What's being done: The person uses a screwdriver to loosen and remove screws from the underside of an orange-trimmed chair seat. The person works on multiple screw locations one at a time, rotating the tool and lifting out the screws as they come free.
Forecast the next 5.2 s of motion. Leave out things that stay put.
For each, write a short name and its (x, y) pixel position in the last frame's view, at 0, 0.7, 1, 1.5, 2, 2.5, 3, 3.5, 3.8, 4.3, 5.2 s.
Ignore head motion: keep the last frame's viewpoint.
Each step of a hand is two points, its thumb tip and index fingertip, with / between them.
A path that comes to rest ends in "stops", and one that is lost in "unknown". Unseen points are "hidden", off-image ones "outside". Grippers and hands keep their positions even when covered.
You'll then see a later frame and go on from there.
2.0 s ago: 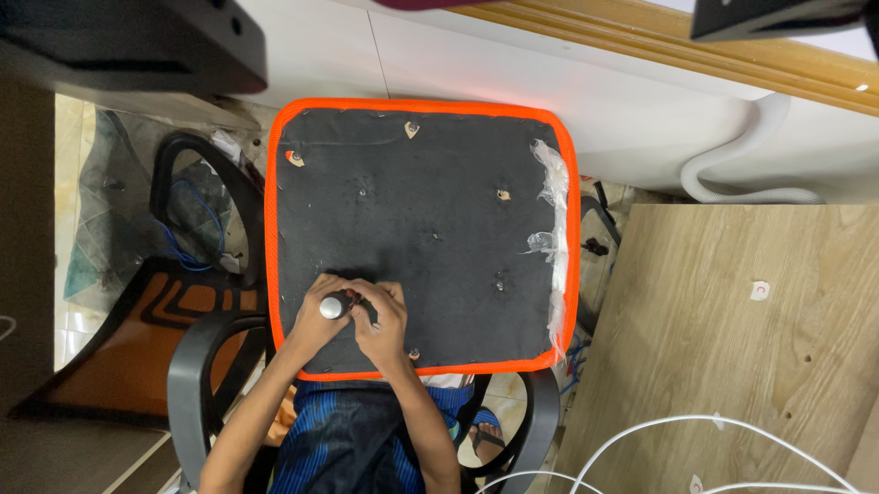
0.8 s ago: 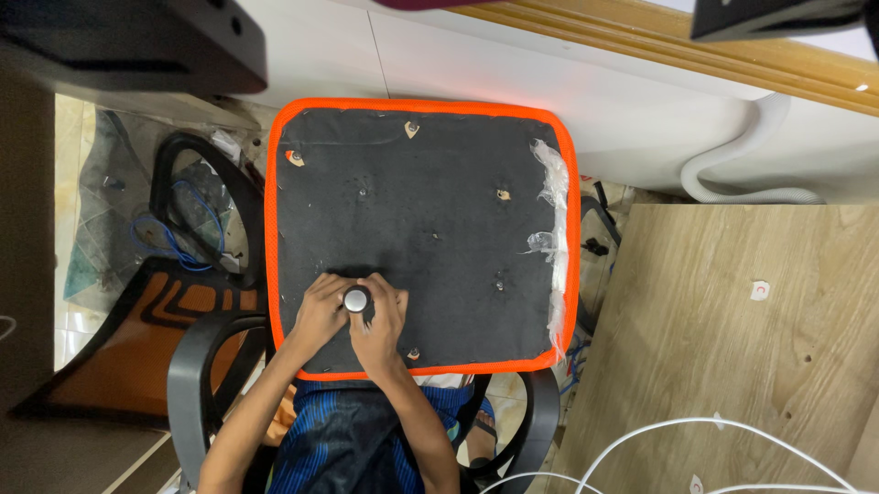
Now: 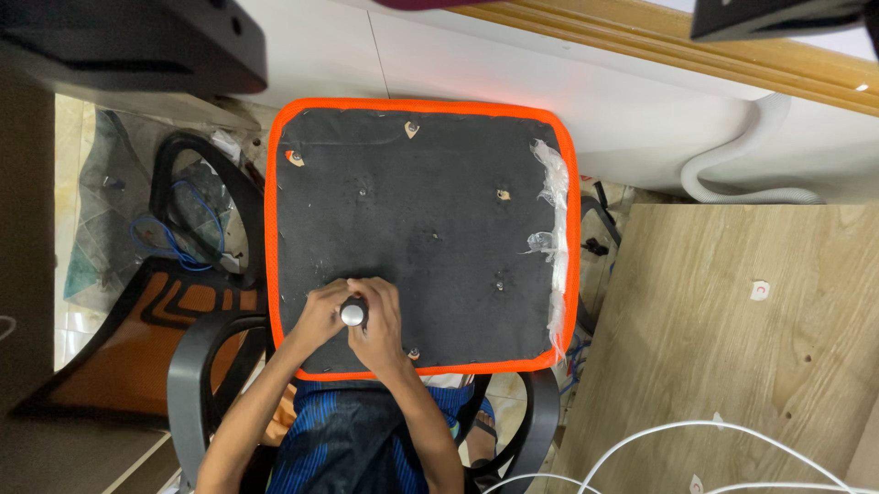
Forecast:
screwdriver with dark handle and silver cap: (354, 309) (351, 316) (351, 314) (349, 313) (375, 312) (357, 303) (360, 310) (352, 306) (348, 310) (341, 305) (353, 298)
right hand: (348, 304)/(355, 283) (347, 295)/(359, 289) (359, 299)/(354, 288) (347, 296)/(360, 292) (374, 322)/(363, 294) (371, 314)/(353, 289) (343, 318)/(358, 290) (352, 322)/(358, 279) (351, 319)/(349, 289) (347, 317)/(344, 285) (359, 309)/(353, 281)

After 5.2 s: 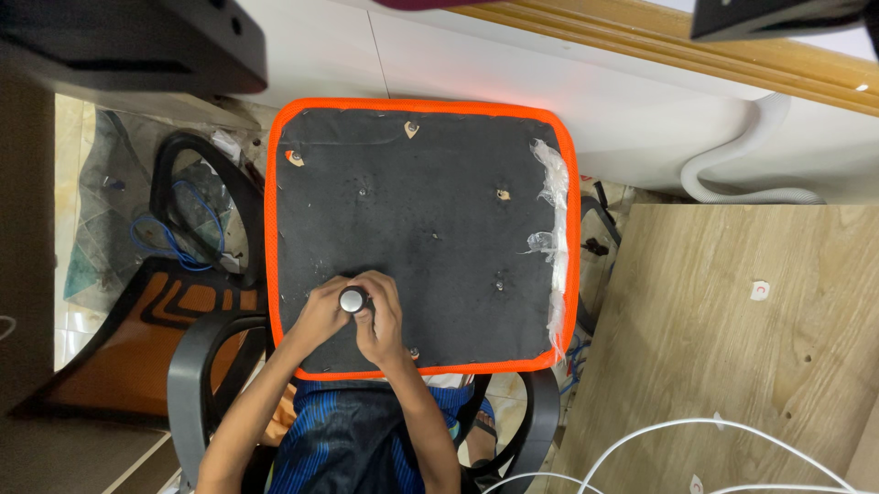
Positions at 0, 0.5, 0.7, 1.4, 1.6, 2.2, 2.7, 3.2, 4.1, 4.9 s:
screwdriver with dark handle and silver cap: (353, 298) (342, 306) (342, 302) (356, 303) (345, 301) (339, 303) (336, 305) (342, 296) (337, 292) (334, 292)
left hand: (359, 296)/(364, 290) (358, 298)/(360, 290) (359, 300)/(358, 289) (363, 299)/(367, 283) (362, 297)/(359, 290) (365, 313)/(357, 295) (359, 299)/(358, 292) stops
right hand: (358, 309)/(353, 282) (349, 311)/(350, 281) (345, 314)/(350, 284) (356, 297)/(363, 282) (353, 306)/(352, 282) (344, 310)/(349, 285) (344, 296)/(344, 282) stops

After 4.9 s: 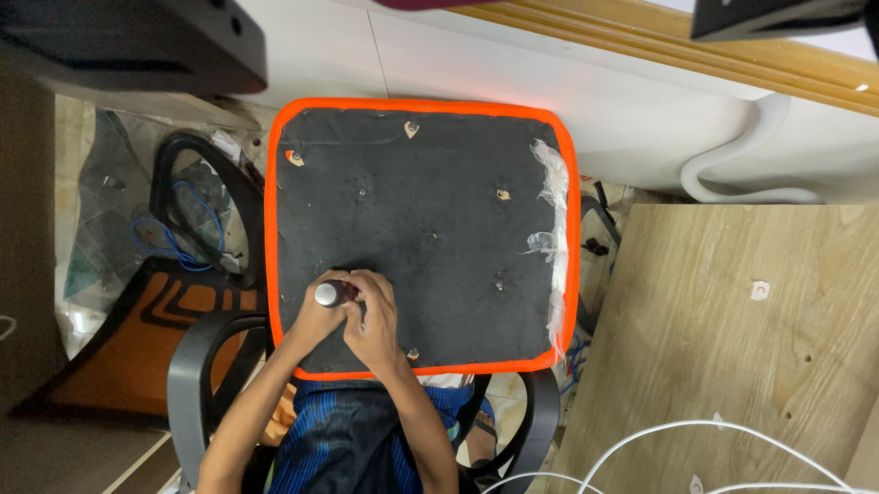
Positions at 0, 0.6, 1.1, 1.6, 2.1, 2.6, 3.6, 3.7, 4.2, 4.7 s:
screwdriver with dark handle and silver cap: (334, 292) (342, 284) (352, 279) (344, 284) (342, 283) (336, 294) stops

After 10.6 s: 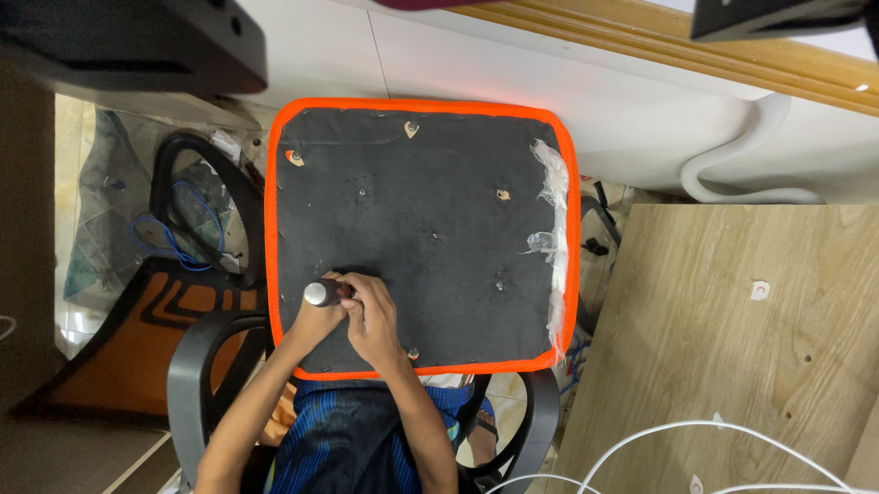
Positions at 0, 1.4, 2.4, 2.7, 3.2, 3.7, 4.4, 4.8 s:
screwdriver with dark handle and silver cap: (327, 292) (331, 291) (345, 289) (337, 293) (339, 289) (330, 296) (348, 293) (339, 297)

